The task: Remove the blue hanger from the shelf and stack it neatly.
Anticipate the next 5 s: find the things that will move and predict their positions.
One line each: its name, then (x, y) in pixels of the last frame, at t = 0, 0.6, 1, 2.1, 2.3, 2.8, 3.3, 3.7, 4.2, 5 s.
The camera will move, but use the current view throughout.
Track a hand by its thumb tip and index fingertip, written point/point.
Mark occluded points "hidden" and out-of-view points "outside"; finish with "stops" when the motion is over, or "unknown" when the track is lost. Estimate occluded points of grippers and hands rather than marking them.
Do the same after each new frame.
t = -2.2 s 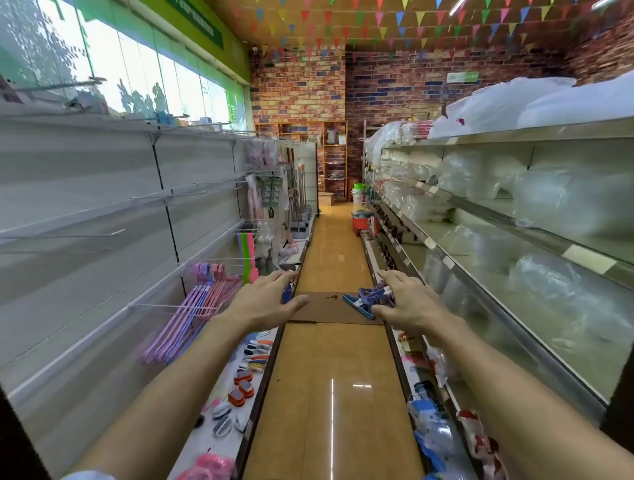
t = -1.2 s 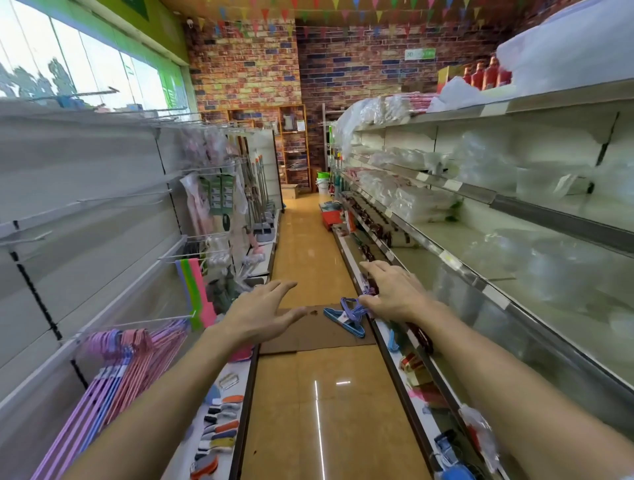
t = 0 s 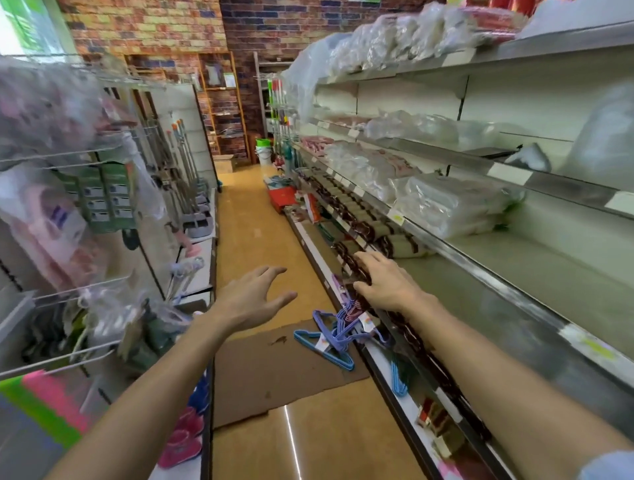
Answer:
periwinkle hanger bundle with label: (364, 327) (364, 327) (364, 327) (364, 327) (364, 327) (364, 327) (364, 325) (365, 325) (354, 325) (319, 323)
left hand: (297, 289)/(287, 263) (317, 237)/(309, 229) (311, 230)/(304, 226) (327, 303)/(324, 297) (330, 313)/(329, 306) (343, 332)/(341, 326) (348, 331)/(343, 336) (347, 328)/(342, 334) (338, 333)/(335, 341) (313, 331)/(314, 330)
right hand: (354, 280)/(356, 250) (346, 239)/(346, 226) (338, 233)/(341, 224) (344, 305)/(352, 301) (350, 312)/(357, 307) (360, 321)/(361, 319) (369, 325)/(368, 323) (361, 336)/(362, 342) (362, 327)/(361, 326) (326, 316)/(327, 314)

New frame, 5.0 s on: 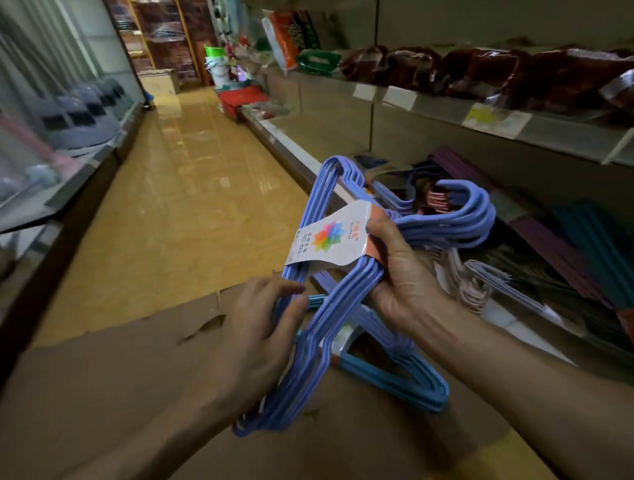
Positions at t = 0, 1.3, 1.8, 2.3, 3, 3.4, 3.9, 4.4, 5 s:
periwinkle hanger bundle with label: (332, 252) outside outside outside outside outside stops
left hand: (306, 294)/(311, 289) (39, 457)/(16, 445) outside outside outside (194, 341)/(201, 321) (324, 267)/(331, 260) (334, 267)/(344, 260) (340, 272)/(350, 262)
right hand: (357, 225)/(357, 224) (112, 393)/(133, 376) outside/(102, 463) outside/(105, 472) (177, 406)/(163, 383) (284, 300)/(279, 288) (378, 202)/(381, 192) (392, 203)/(402, 192) (388, 194)/(398, 187)

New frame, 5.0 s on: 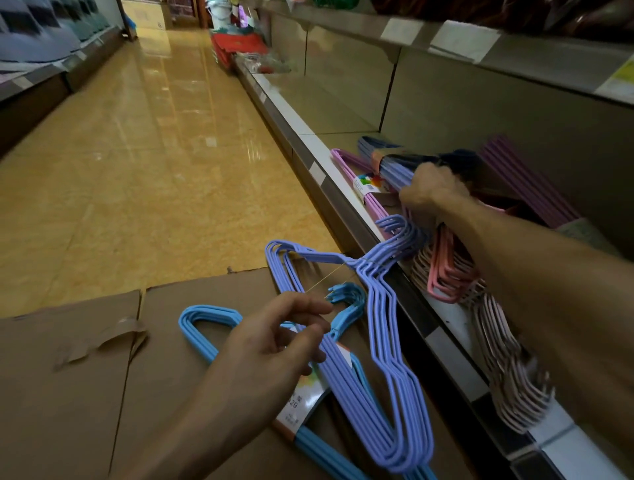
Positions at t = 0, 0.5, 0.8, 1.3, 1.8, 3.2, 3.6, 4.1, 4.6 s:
periwinkle hanger bundle with label: (401, 166) (406, 161) (370, 157) (214, 195) outside (40, 375) (46, 440) outside outside
left hand: (316, 324)/(337, 315) (317, 307)/(334, 300) (289, 283)/(303, 276) (126, 289)/(129, 282) outside outside outside outside outside
right hand: (404, 192)/(418, 185) (431, 180)/(437, 170) (398, 180)/(409, 172) (288, 251)/(305, 243) outside outside outside outside outside

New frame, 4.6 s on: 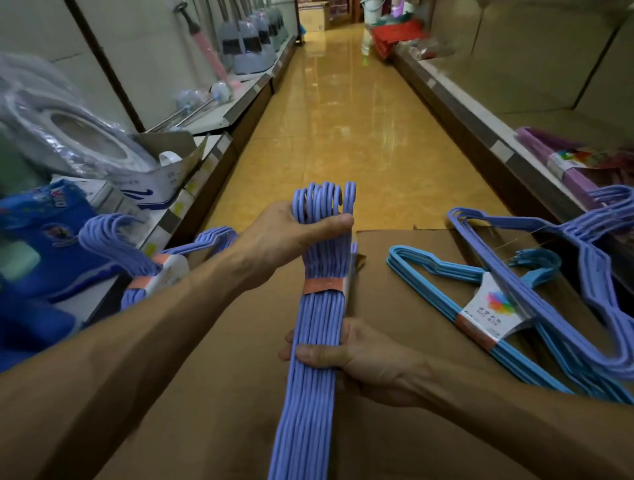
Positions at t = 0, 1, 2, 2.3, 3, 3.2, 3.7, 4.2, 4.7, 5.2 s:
periwinkle hanger bundle with label: (324, 302) (191, 300) (207, 317) stops
periwinkle hanger bundle without label: (555, 277) (555, 277) (555, 277) (555, 277) (555, 277) (552, 271) (558, 274) (564, 266) (524, 258) (433, 256)
left hand: (353, 221)/(342, 223) (140, 246)/(144, 204) (201, 223)/(206, 210) (248, 198)/(260, 184) (341, 125)/(353, 114) (342, 122)/(356, 110) (447, 169)/(455, 163) (476, 169)/(491, 167) (466, 164)/(476, 164) (455, 144)/(435, 159)
right hand: (296, 350)/(290, 340) (144, 325)/(155, 315) (265, 302)/(267, 305) (312, 305)/(314, 307) (529, 287)/(548, 283) (549, 276)/(602, 265) (556, 281)/(580, 283) (579, 275)/(573, 276) (537, 261)/(536, 254) (438, 277)/(432, 244)

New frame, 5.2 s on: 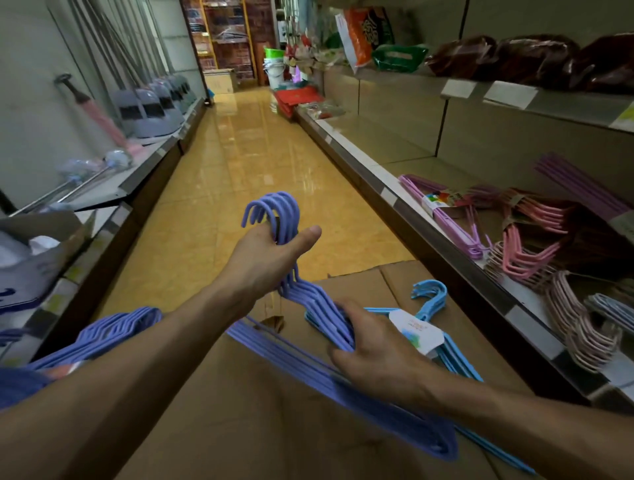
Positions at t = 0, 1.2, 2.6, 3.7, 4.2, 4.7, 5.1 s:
periwinkle hanger bundle without label: (312, 332) (300, 349) (100, 419) (167, 340) stops
left hand: (315, 222)/(307, 232) (309, 261)/(321, 245) (44, 361)/(51, 313) (223, 266)/(230, 249) (320, 291)/(326, 282) (345, 287)/(350, 276) (340, 302)/(349, 290)
right hand: (328, 345)/(319, 312) (277, 336)/(270, 336) (61, 408)/(67, 405) (306, 373)/(306, 380) (425, 361)/(422, 365) (454, 378)/(475, 358) (453, 383)/(464, 373)

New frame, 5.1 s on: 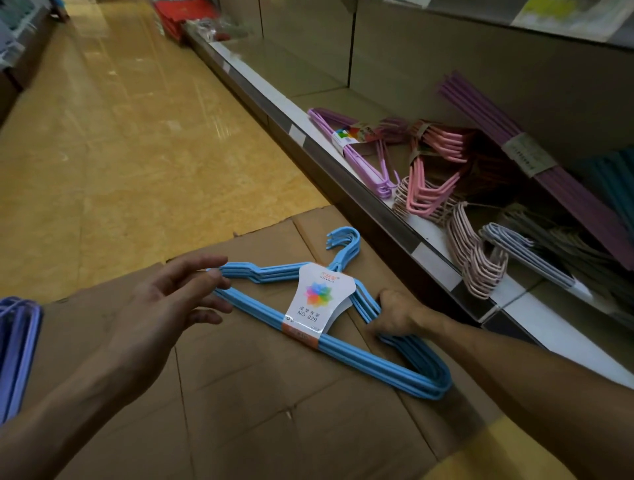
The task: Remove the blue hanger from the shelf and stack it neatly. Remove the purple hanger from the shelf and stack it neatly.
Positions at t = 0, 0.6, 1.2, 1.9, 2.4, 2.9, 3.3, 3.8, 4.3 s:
sky-blue hanger bundle with label: (319, 300) (293, 298) (156, 376) (56, 432) outside outside outside outside outside
left hand: (216, 275)/(228, 259) (198, 270)/(211, 258) (193, 228)/(185, 242) (37, 230)/(81, 237) outside outside outside outside (1, 337)/(38, 290)
right hand: (365, 330)/(376, 317) (352, 317)/(355, 320) (228, 378)/(247, 354) outside/(45, 462) outside outside outside outside (132, 429)/(155, 403)

